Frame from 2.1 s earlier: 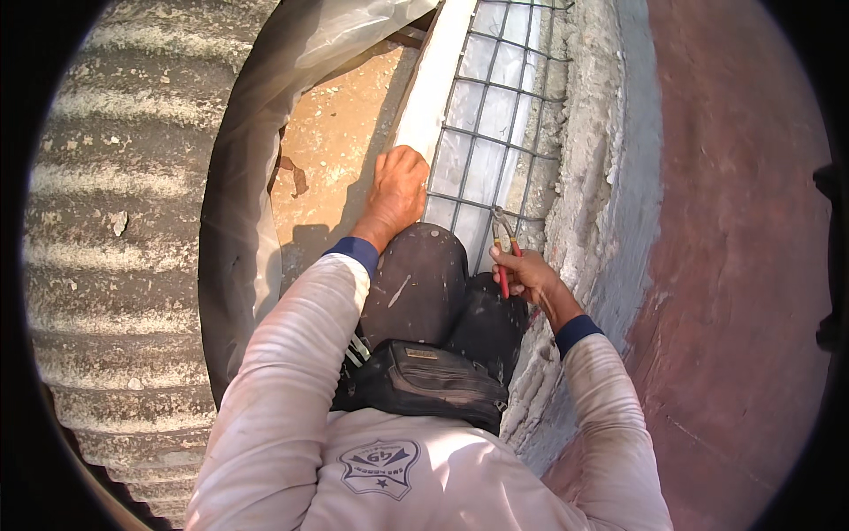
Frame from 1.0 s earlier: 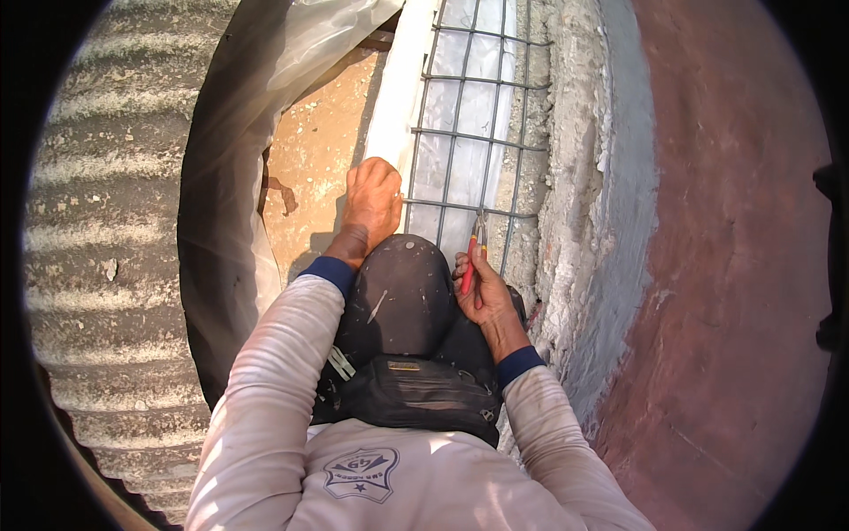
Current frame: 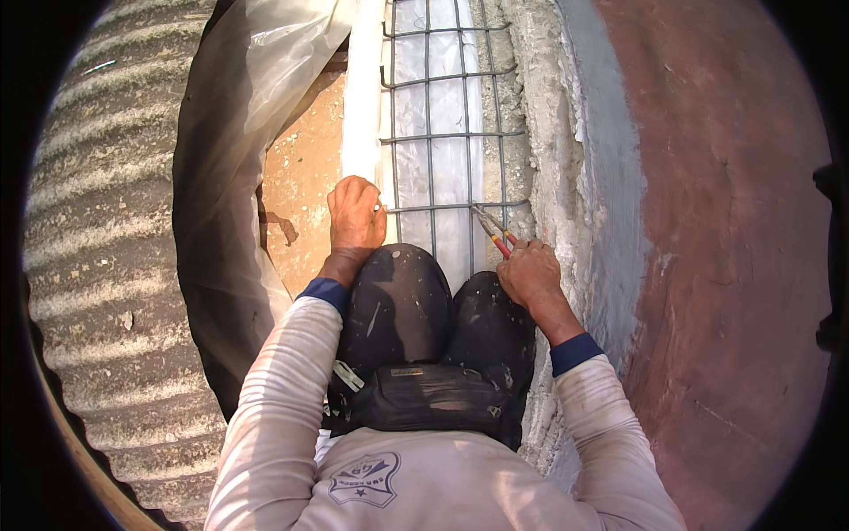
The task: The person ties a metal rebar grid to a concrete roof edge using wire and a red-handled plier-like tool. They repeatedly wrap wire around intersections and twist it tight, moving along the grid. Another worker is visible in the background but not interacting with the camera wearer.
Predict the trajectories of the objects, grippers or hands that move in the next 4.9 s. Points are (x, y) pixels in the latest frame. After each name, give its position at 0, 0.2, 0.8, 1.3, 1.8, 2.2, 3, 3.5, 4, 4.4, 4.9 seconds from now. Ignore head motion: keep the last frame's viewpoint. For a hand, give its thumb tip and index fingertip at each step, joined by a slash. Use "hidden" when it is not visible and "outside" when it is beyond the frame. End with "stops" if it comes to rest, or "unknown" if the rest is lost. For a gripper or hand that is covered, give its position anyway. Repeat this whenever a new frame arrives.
red-handled pliers: (497, 235) (486, 244) (473, 242) (456, 229) (471, 250) (463, 247) (478, 248) (480, 250) (482, 253) (481, 246) (473, 247)
left hand: (380, 210)/(378, 197) (380, 210)/(378, 197) (378, 212)/(377, 197) (380, 210)/(377, 202) (477, 220)/(457, 230) (472, 234)/(466, 240) (486, 220)/(487, 237) (487, 220)/(487, 231) (489, 221)/(490, 226) (481, 218)/(485, 228) (483, 224)/(483, 229)
right hand: (497, 266)/(507, 260) (485, 257)/(470, 265) (476, 238)/(459, 240) (446, 223)/(440, 226) (481, 245)/(468, 241) (456, 264)/(450, 281) (474, 278)/(472, 290) (472, 285)/(501, 274) (492, 265)/(491, 280) (494, 272)/(473, 275) (467, 272)/(483, 273)

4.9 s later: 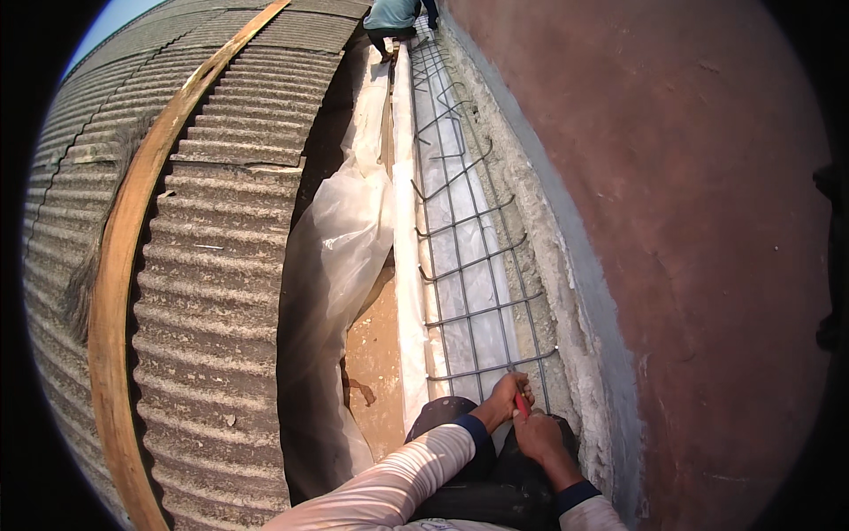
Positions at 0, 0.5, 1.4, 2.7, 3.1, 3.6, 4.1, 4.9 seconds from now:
red-handled pliers: (520, 397) (526, 399) (518, 398) (518, 403) (561, 412) (570, 413) hidden hidden
bundle of gray tie wires: (110, 212) (110, 212) (110, 212) (110, 212) (110, 212) (110, 212) (110, 212) (106, 238)
left hand: (528, 376)/(529, 380) (530, 373)/(529, 377) (528, 374)/(528, 379) (526, 373)/(530, 384) (558, 390)/(554, 396) (147, 340)/(140, 336) (109, 296)/(75, 280) (97, 285)/(77, 282)
right hand: (513, 418)/(532, 417) (527, 414)/(557, 412) (508, 419)/(538, 411) (547, 416)/(518, 420) (569, 428)/(560, 426) (582, 414)/(575, 425) (547, 447)/(552, 425) (556, 459)/(562, 446)

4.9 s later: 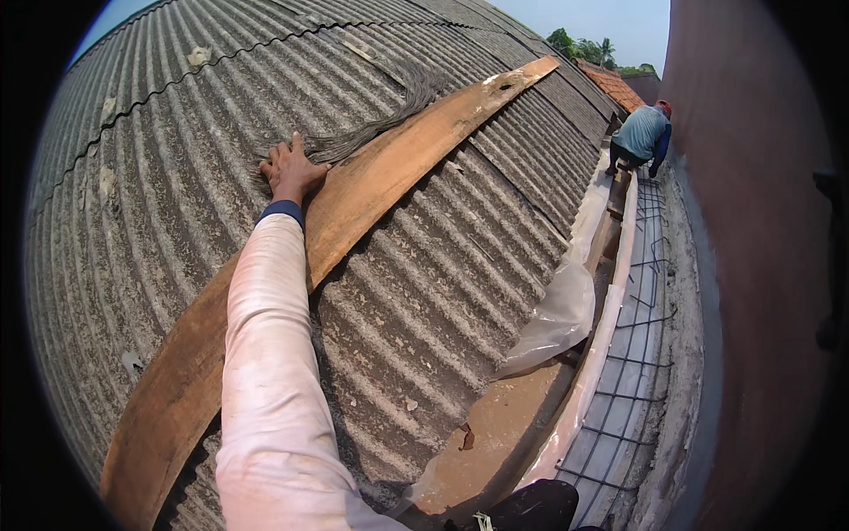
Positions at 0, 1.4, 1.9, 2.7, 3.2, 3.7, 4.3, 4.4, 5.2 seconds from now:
bundle of gray tie wires: (356, 138) (200, 305) (207, 295) (199, 302) (195, 310) stops
thin strand of tie wire: hidden hidden hidden hidden (190, 285) (184, 281) (178, 255) (181, 252) (506, 381)
left hand: (321, 166)/(297, 140) (208, 306)/(205, 291) (206, 282)/(201, 281) (194, 300)/(194, 292) (188, 291)/(184, 284) (180, 285)/(179, 282) (171, 257)/(175, 252) (173, 253)/(176, 246) (378, 451)/(416, 437)
right hand: outside outside/(616, 525) outside outside outside outside outside outside outside/(667, 525)

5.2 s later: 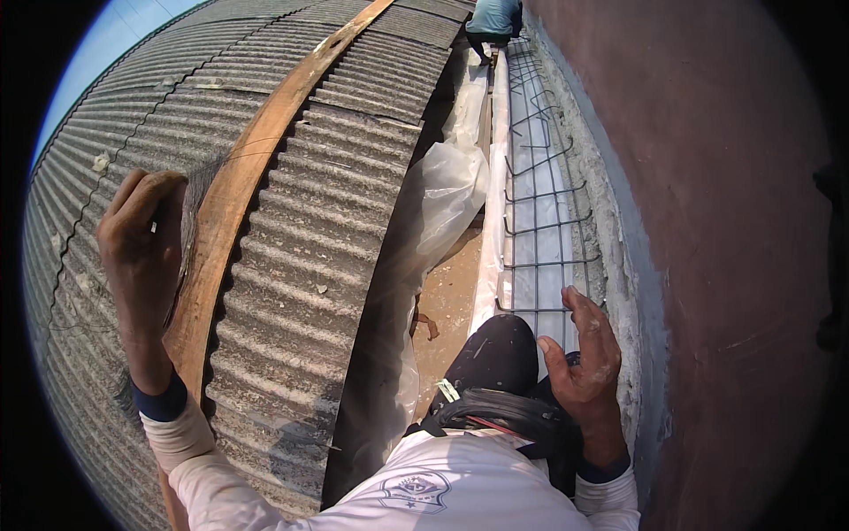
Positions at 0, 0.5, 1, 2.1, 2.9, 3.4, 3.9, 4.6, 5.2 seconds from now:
thin strand of tie wire: (206, 162) (514, 276) (539, 266) (555, 315) (599, 322) (585, 340) (577, 310) (629, 251) (610, 234)
left hand: (177, 197)/(182, 185) (439, 230)/(461, 223) (467, 215)/(468, 200) (590, 371)/(625, 351) (604, 327)/(604, 325) (591, 358)/(594, 354) (565, 311)/(566, 306) (628, 248)/(619, 230) (584, 207)/(548, 197)
right hand: (546, 342)/(573, 292) (587, 357)/(583, 348) (637, 387)/(630, 381) (611, 379)/(602, 375) (613, 380)/(593, 371) (596, 384)/(581, 372) (626, 404)/(619, 391) (659, 422)/(663, 397) (645, 423)/(647, 395)

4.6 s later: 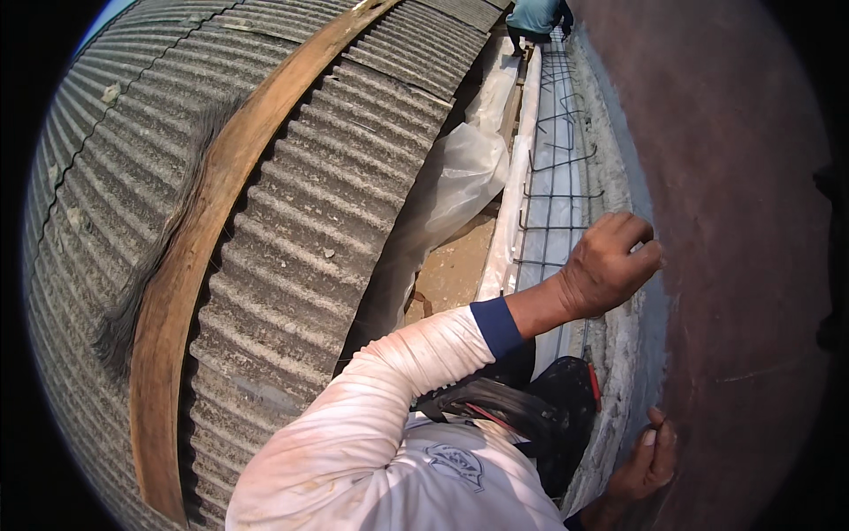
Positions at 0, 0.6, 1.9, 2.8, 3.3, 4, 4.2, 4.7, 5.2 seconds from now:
thin strand of tie wire: (655, 272) (643, 253) (596, 298) (611, 283) (585, 249) (578, 244) (504, 268) (548, 245) (518, 233)
left hand: (655, 269)/(653, 251) (634, 224)/(607, 207) (523, 275)/(532, 268) (586, 188)/(600, 168) (537, 144)/(550, 114) (467, 88)/(482, 67) (453, 87)/(465, 68) (437, 96)/(431, 87) (406, 96)/(402, 88)
right hand: (651, 438)/(658, 415) (643, 437)/(650, 411) (665, 414)/(671, 389) (628, 408)/(636, 385) (645, 384)/(650, 363) (632, 410)/(638, 385) (582, 419)/(579, 404) (635, 412)/(637, 394) (610, 382)/(611, 360)

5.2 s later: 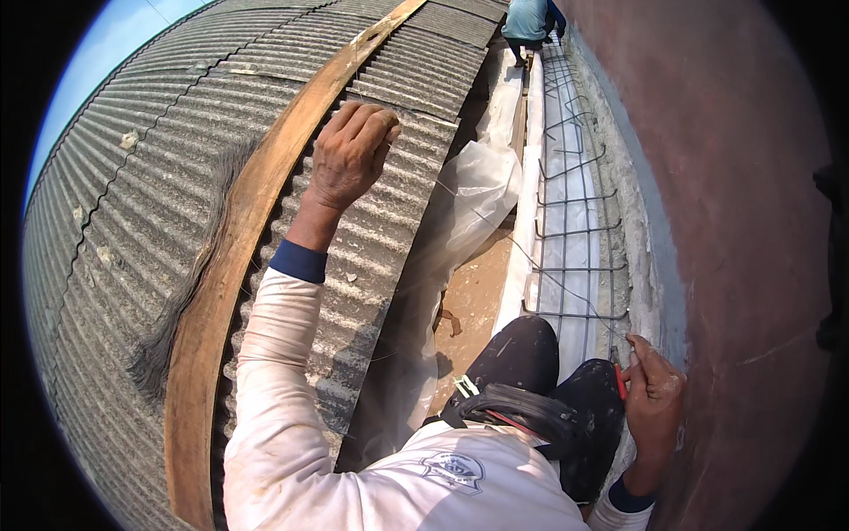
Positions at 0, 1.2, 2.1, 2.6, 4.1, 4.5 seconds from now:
thin strand of tie wire: (512, 239) (508, 226) (489, 209) (478, 214) (611, 230) (637, 289)
left hand: (397, 126)/(392, 119) (321, 102)/(325, 86) (278, 94)/(281, 82) (272, 101)/(272, 92) (426, 209)/(453, 164) (655, 319)/(671, 290)
right hand: (626, 378)/(625, 355) (674, 437)/(679, 419) (663, 386)/(656, 381) (668, 375)/(662, 361) (721, 375)/(708, 371) (681, 356)/(663, 347)

